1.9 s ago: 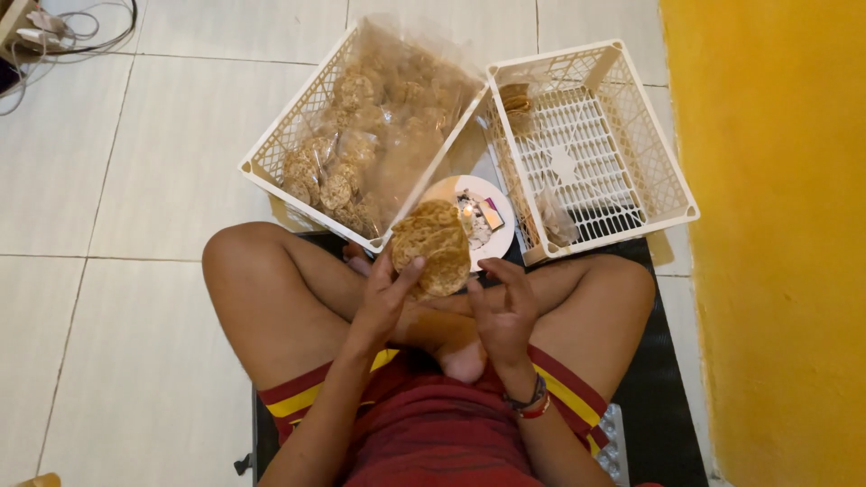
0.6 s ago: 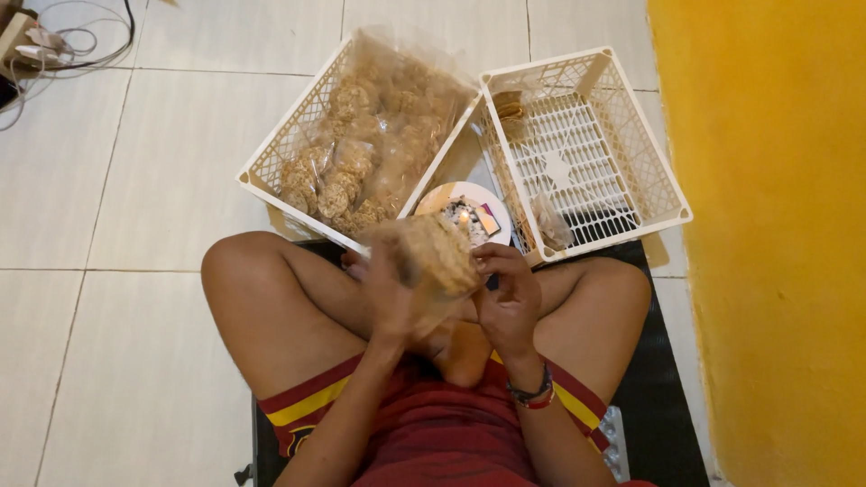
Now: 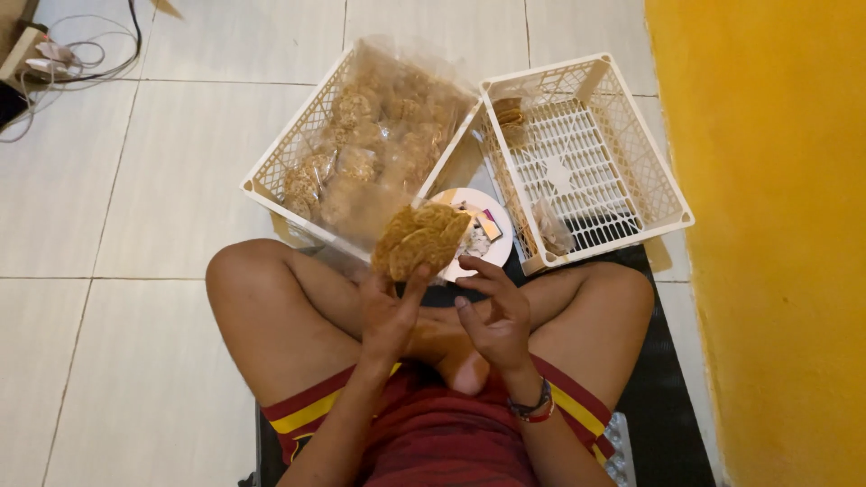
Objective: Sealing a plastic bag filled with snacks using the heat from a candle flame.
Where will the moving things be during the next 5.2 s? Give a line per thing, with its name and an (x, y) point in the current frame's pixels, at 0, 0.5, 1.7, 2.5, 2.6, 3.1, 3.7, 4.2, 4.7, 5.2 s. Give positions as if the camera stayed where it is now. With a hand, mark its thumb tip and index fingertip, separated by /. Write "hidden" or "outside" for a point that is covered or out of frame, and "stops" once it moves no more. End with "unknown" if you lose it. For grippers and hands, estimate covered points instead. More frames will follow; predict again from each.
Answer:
clear plastic bag of round crackers: (419, 239) (433, 245) (445, 263) (422, 271) (429, 280) (439, 302) (446, 310) (452, 308) stops
left hand: (438, 270)/(430, 263) (431, 265)/(422, 242) (430, 289)/(428, 269) (411, 284)/(410, 251) (413, 287)/(416, 260) (413, 285)/(425, 284) (422, 280)/(435, 278) (442, 257)/(447, 253) (441, 248)/(440, 247) (436, 245)/(441, 246)
right hand: (456, 295)/(456, 280) (491, 265)/(491, 261) (486, 278)/(479, 260) (491, 261)/(485, 227) (450, 274)/(453, 246) (467, 281)/(466, 273) (477, 282)/(473, 279) (484, 262)/(478, 259) (495, 254)/(488, 253) (495, 253)/(495, 250)

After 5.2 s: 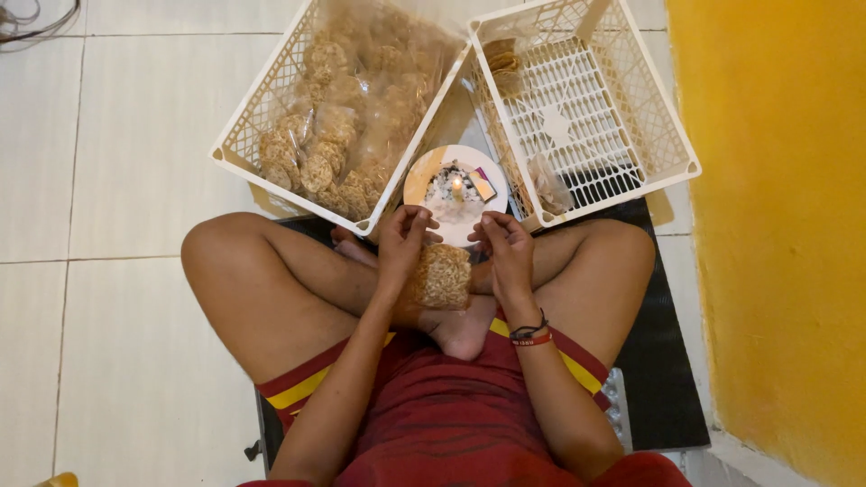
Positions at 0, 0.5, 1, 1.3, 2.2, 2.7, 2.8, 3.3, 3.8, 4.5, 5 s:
clear plastic bag of round crackers: (444, 272) (447, 243) (450, 251) (448, 249) (449, 243) (452, 243) (451, 242) (459, 240) (460, 246) (453, 245) (460, 241)
left hand: (422, 212)/(428, 213) (421, 217)/(425, 219) (422, 220)/(428, 222) (420, 215)/(428, 218) (427, 204)/(432, 208) (429, 202)/(434, 207) (428, 202)/(434, 207) (433, 216)/(440, 218) (430, 225)/(439, 228) (430, 220)/(436, 223) (445, 205)/(446, 206)
right hand: (486, 219)/(487, 214) (490, 221)/(490, 221) (480, 221)/(482, 224) (478, 214)/(479, 217) (482, 205)/(482, 209) (484, 205)/(485, 209) (485, 206)/(485, 210) (498, 218)/(497, 220) (499, 229)/(498, 229) (493, 226)/(493, 228) (500, 212)/(500, 214)

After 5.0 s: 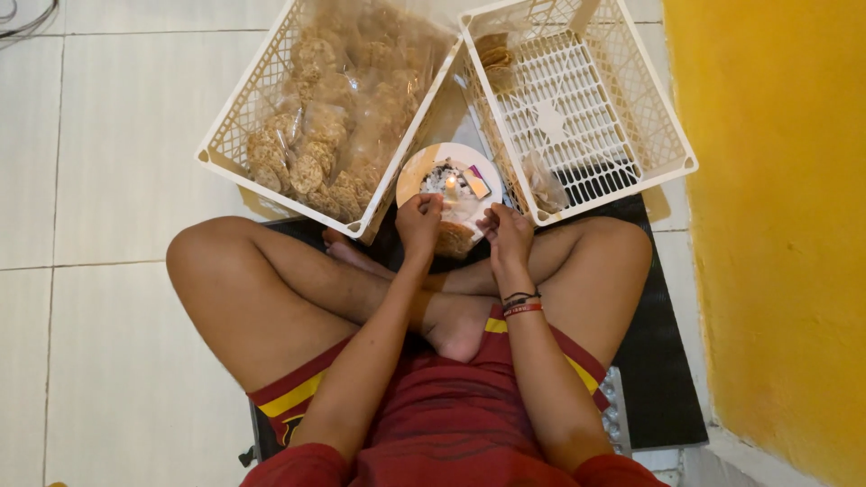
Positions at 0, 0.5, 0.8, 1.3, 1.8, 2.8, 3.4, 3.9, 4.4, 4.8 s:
left hand: (440, 198)/(441, 199) (445, 195)/(449, 196) (446, 196)/(451, 196) (450, 192)/(453, 193) (451, 190)/(455, 191) (427, 209)/(434, 205) (409, 209)/(420, 206) (423, 208)/(429, 213) (421, 205)/(431, 206) (419, 208)/(431, 206)
right hand: (497, 205)/(497, 206) (502, 197)/(500, 201) (503, 192)/(501, 197) (504, 185)/(502, 192) (506, 184)/(504, 191) (497, 202)/(495, 202) (491, 207)/(489, 208) stops

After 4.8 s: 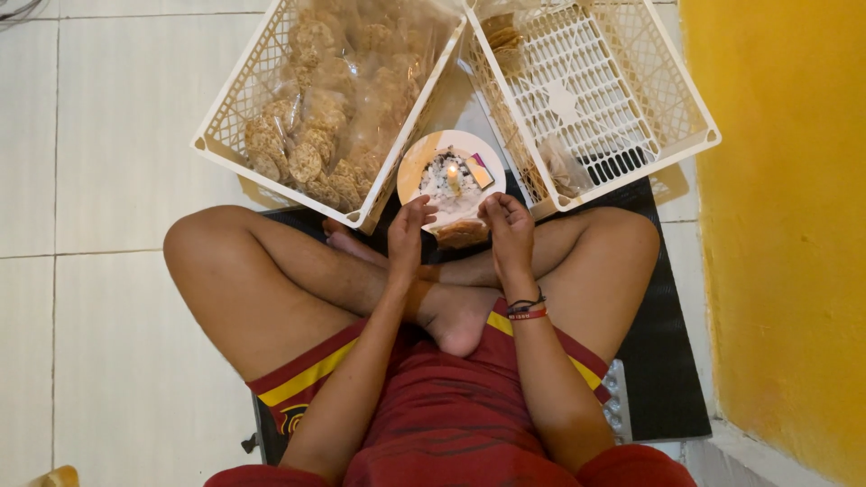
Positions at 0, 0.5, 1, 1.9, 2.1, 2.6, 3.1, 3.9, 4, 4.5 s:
clear plastic bag of round crackers: (461, 230) (460, 230) (449, 243) (451, 236) (459, 234) (472, 230) (474, 229) (467, 227) (466, 227) (459, 229)
left hand: (417, 201)/(430, 199) (434, 203)/(434, 201) (414, 205)/(420, 208) (426, 195)/(428, 195) (431, 194)/(434, 194) (448, 188)/(452, 192) (450, 184)/(451, 188) (440, 186)/(441, 188) (437, 186)/(440, 188) (429, 188)/(431, 190)
right hand: (491, 199)/(488, 201) (490, 193)/(489, 194) (477, 208)/(475, 209) (484, 196)/(479, 197) (488, 194)/(484, 196) (505, 189)/(498, 192) (505, 184)/(500, 187) (497, 182)/(492, 187) (495, 182)/(490, 185) (486, 183)/(483, 186)

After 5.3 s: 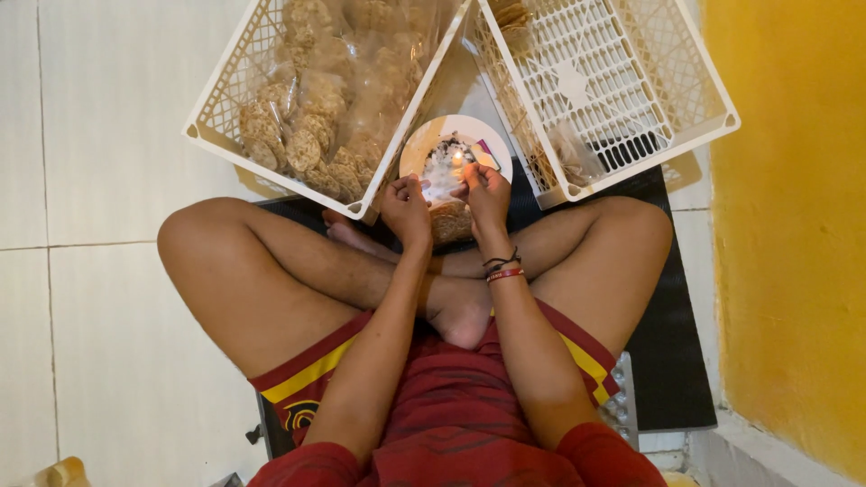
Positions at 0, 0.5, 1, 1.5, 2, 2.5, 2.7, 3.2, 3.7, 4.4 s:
clear plastic bag of round crackers: (449, 216) (443, 218) (457, 216) (483, 214) (484, 212) (470, 215) (464, 217) (457, 219) (454, 220) (465, 213)
left hand: (413, 178)/(415, 180) (404, 181)/(407, 185) (424, 173)/(426, 177) (456, 168)/(457, 170) (453, 168)/(455, 170) (434, 172)/(438, 175) (429, 174)/(432, 178) (416, 183)/(420, 186) (412, 183)/(417, 188) (429, 173)/(429, 176)
right hand: (473, 165)/(467, 168) (463, 166)/(458, 170) (483, 165)/(477, 169) (515, 165)/(510, 169) (514, 163)/(507, 167) (496, 163)/(491, 167) (487, 163)/(483, 167) (476, 166)/(470, 170) (472, 168)/(467, 171) (487, 161)/(480, 165)

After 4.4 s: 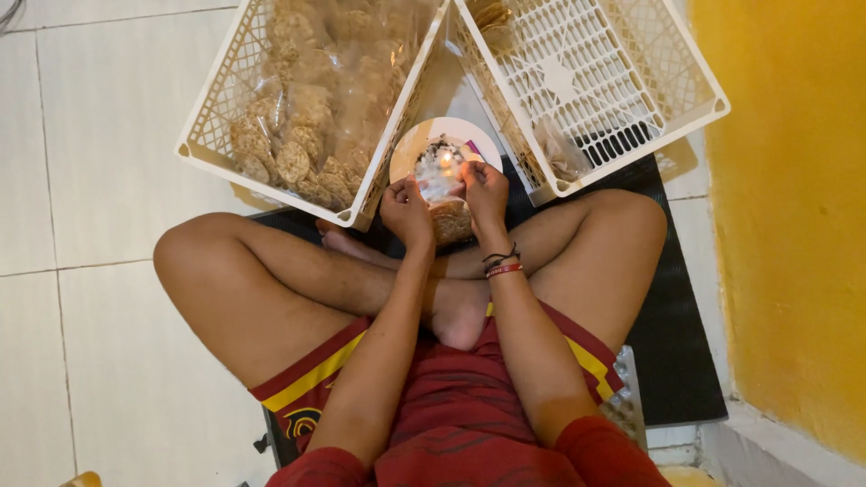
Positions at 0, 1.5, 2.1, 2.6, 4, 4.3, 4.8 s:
clear plastic bag of round crackers: (449, 216) (430, 241) (434, 243) stops
left hand: (411, 178)/(412, 182) (401, 215)/(403, 218) (409, 217)/(411, 221) (418, 218)/(417, 223) (427, 225)/(424, 212) (431, 231)/(426, 209) (436, 234)/(429, 214)
right hand: (468, 164)/(462, 168) (449, 210)/(452, 208) (449, 219)/(453, 221) (443, 218)/(452, 225) (451, 231)/(451, 217) (451, 230)/(453, 223) (447, 235)/(452, 227)

